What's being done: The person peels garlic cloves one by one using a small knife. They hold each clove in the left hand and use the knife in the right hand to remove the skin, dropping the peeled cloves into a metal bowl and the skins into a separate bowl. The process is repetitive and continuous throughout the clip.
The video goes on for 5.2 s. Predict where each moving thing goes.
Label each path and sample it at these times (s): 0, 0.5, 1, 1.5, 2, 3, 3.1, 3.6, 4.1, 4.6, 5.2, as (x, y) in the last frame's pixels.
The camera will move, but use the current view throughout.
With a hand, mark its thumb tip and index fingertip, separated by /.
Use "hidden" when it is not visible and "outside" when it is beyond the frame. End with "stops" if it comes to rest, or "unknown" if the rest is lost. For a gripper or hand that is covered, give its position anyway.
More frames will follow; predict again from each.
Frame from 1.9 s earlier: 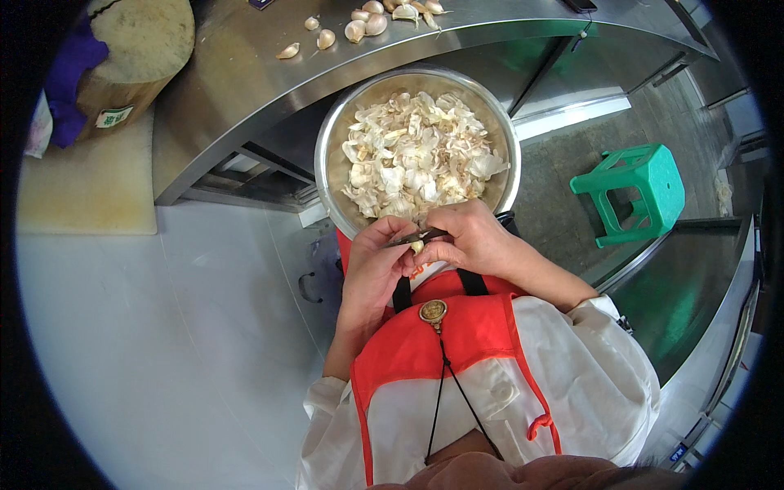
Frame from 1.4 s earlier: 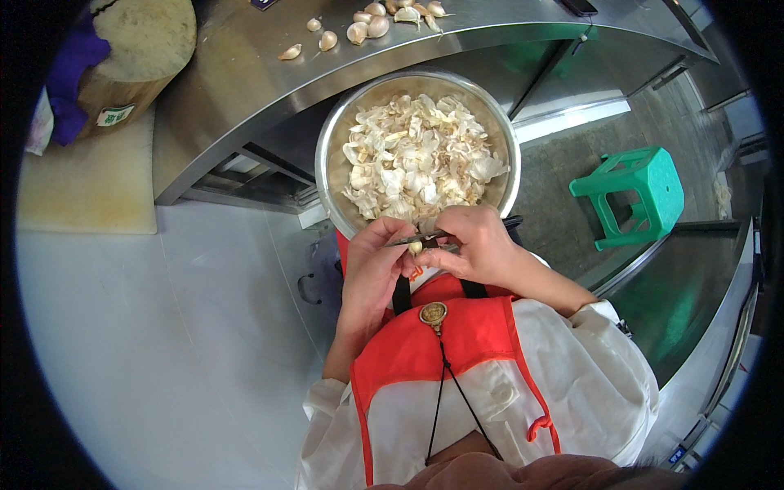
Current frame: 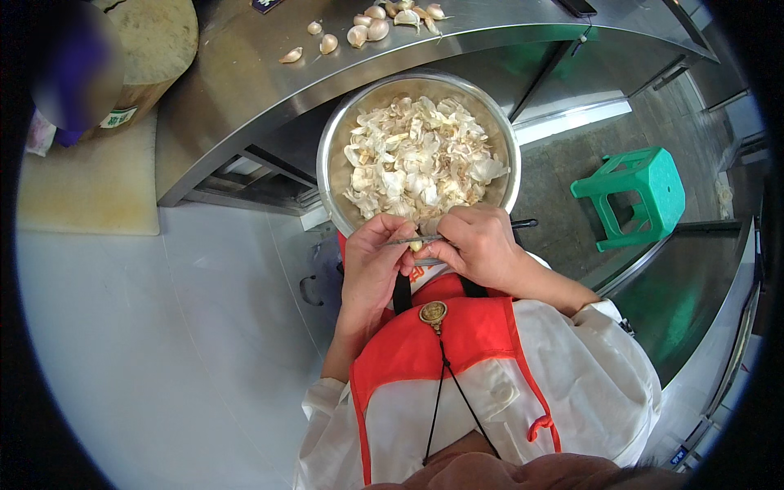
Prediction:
black-handled scissors: (439, 238) (444, 230) (450, 228) (458, 205) (451, 220) (470, 212) (465, 211) (479, 181) (473, 167) (470, 140) (462, 148)
large steel bowl of garlic skins: (419, 164) (419, 164) (419, 164) (419, 164) (419, 164) (402, 193) (397, 200) (427, 175) stops
pale garlic clove: (415, 245) (417, 244) (391, 222) (370, 198) hidden hidden hidden hidden hidden hidden hidden
slender garlic clove: (292, 55) (292, 55) (292, 55) (292, 55) (292, 55) (292, 55) (292, 55) (292, 55) (326, 45) (412, 135) (415, 155)
left hand: (408, 228)/(409, 230) (406, 231)/(407, 225) (379, 213)/(386, 207) (357, 194)/(360, 184) outside (403, 283)/(389, 275) (403, 286)/(386, 274) (353, 204)/(333, 189) (329, 50)/(324, 36) (396, 133)/(414, 122) (403, 163)/(411, 149)
right hand: (425, 253)/(453, 239) (422, 258)/(452, 242) (430, 240)/(446, 241) (438, 178)/(444, 193) (425, 199)/(433, 208) (452, 215)/(450, 223) (448, 217)/(447, 225) (465, 183)/(469, 188) (457, 163)/(459, 168) (452, 147)/(461, 152) (446, 160)/(454, 158)

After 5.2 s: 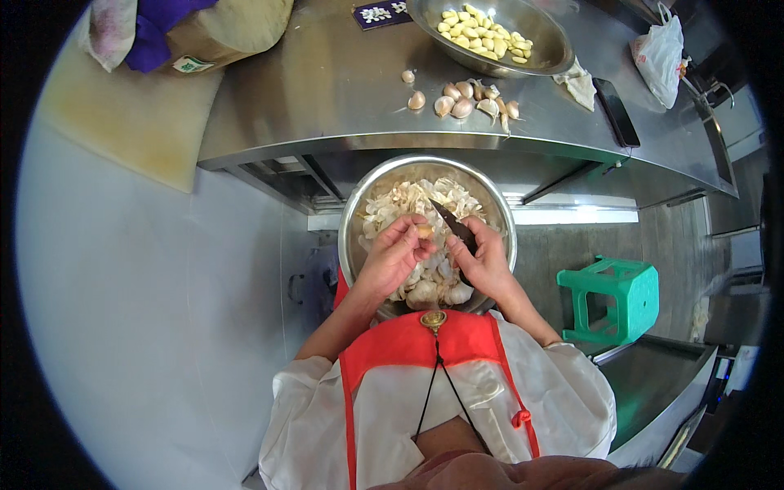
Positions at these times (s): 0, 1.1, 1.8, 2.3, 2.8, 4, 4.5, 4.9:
black-handled scissors: (466, 236) (453, 253) (454, 265) (459, 252) (453, 255) (437, 275) (437, 284) (456, 264)
slender garlic clove: (424, 230) (430, 255) (417, 241) (427, 256) (431, 257) (414, 257) (403, 250) (406, 259)
left hand: (411, 231)/(423, 221) (425, 255)/(431, 247) (403, 239)/(415, 228) (408, 248)/(430, 249) (416, 252)/(432, 259) (401, 255)/(418, 245) (397, 245)/(409, 237) (400, 254)/(411, 247)
right hand: (448, 242)/(455, 242) (434, 260)/(447, 260) (439, 274)/(449, 271) (439, 264)/(456, 258) (436, 265)/(454, 260) (423, 283)/(424, 274) (422, 293)/(427, 286) (437, 277)/(451, 274)

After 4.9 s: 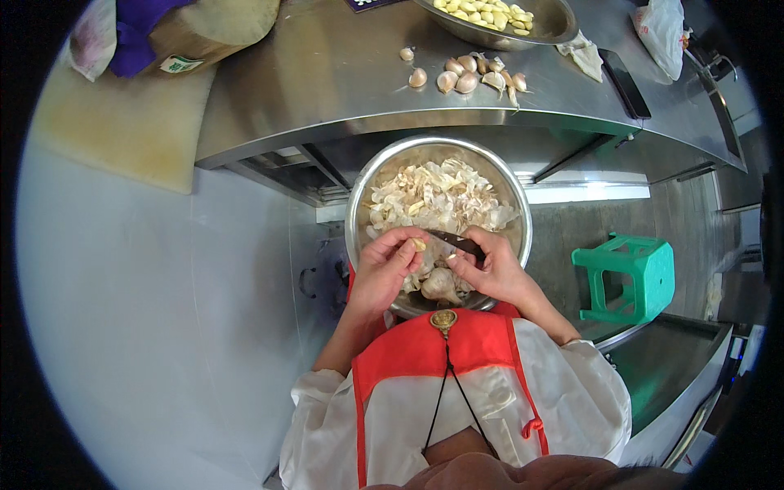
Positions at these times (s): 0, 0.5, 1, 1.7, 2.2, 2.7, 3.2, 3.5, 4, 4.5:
black-handled scissors: (470, 247) (460, 257) (458, 262) (470, 237) (461, 250) (459, 255) (463, 253) (474, 248) (461, 247) (461, 252)
slender garlic clove: (418, 245) (438, 263) (441, 265) (415, 234) (437, 257) (440, 263) (442, 246) (427, 239) (439, 255) (442, 261)
left hand: (411, 241)/(422, 232) (430, 261)/(443, 250) (440, 261)/(448, 251) (403, 234)/(413, 224) (425, 250)/(434, 243) (431, 257)/(437, 250) (435, 250)/(439, 240) (413, 238)/(424, 228) (427, 248)/(437, 237) (429, 257)/(437, 249)
right hand: (451, 263)/(466, 259) (440, 275)/(457, 263) (443, 274)/(454, 264) (449, 250)/(464, 249) (440, 270)/(458, 255) (442, 273)/(461, 260) (446, 260)/(462, 262) (458, 250)/(471, 254) (434, 274)/(464, 256) (438, 276)/(464, 257)

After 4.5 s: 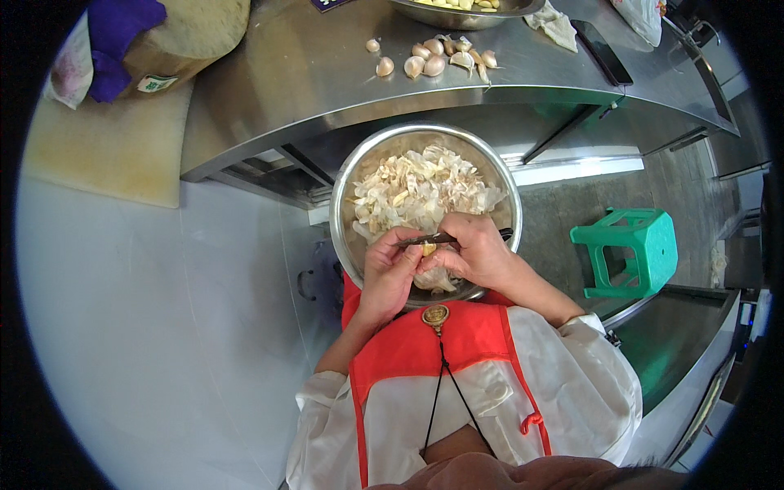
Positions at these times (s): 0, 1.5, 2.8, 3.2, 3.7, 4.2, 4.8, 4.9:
black-handled scissors: (447, 238) (451, 237) (448, 243) (448, 243) (446, 242) (454, 234) (462, 222) (454, 221)
slender garlic clove: (429, 249) (423, 244) (426, 253) (428, 251) (428, 247) (410, 230) (387, 244) hidden
left hand: (415, 246)/(422, 237) (415, 247)/(418, 234) (411, 249)/(434, 240) (414, 245)/(432, 241) (420, 244)/(429, 243) (398, 231)/(408, 219) (366, 227)/(382, 244) (353, 222)/(372, 247)
right hand: (426, 264)/(451, 243) (427, 258)/(448, 249) (431, 266)/(443, 248) (431, 261)/(450, 249) (426, 254)/(447, 247) (434, 243)/(446, 243) (440, 219)/(445, 223) (437, 221)/(438, 223)

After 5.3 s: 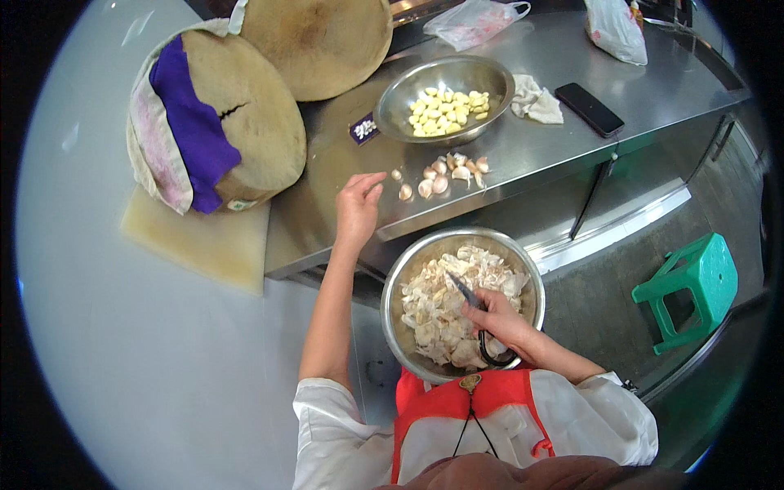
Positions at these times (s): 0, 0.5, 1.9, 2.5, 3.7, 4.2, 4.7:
black-handled scissors: (480, 311) (487, 312) (458, 316) (456, 329) (461, 323) (458, 329) (462, 320)
small garlic clove: (397, 175) (381, 189) (443, 322) (429, 311) (445, 331) (438, 318) (437, 328)
left hand: (378, 187)/(382, 176) (377, 189)/(385, 182) (440, 320)/(450, 322) (422, 310)/(434, 299) (440, 330)/(453, 324) (431, 319)/(439, 307) (427, 326)/(440, 316)
right hand: (462, 309)/(463, 311) (477, 293)/(479, 313) (445, 327)/(463, 323) (443, 337)/(450, 329) (449, 336)/(466, 330) (444, 341)/(451, 333) (451, 332)/(464, 327)

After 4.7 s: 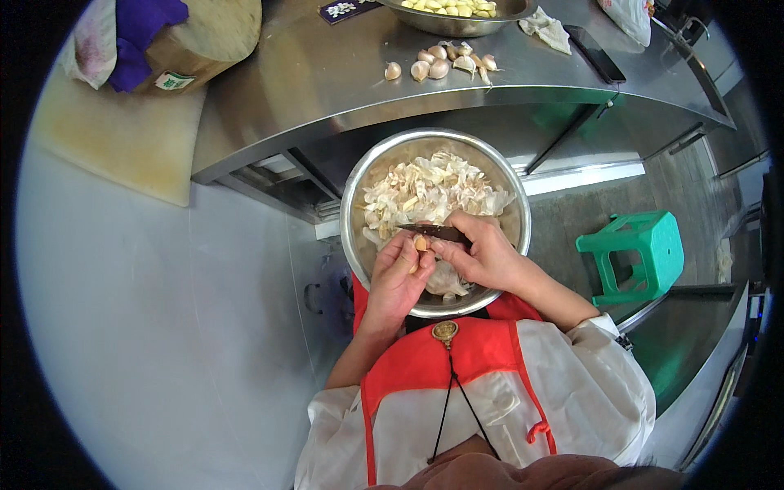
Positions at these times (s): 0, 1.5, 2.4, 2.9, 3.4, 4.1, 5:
black-handled scissors: (452, 234) (444, 250) (444, 256) (453, 247) (444, 253) (445, 251) (441, 266)
slender garlic clove: (413, 269) (417, 285) (412, 278) (409, 275) hidden hidden hidden
small garlic clove: (420, 243) (426, 259) (432, 264) (430, 265) (429, 266) hidden (429, 277)
left hand: (406, 241)/(422, 229) (414, 254)/(425, 251) (424, 259)/(427, 263) (398, 238)/(420, 239) (419, 258)/(430, 256) (414, 255)/(430, 253) (426, 267)/(433, 271)
right hand: (440, 248)/(453, 243) (428, 270)/(450, 255) (430, 275)/(448, 262) (436, 258)/(453, 256) (430, 276)/(450, 258) (430, 276)/(450, 256) (430, 291)/(448, 265)

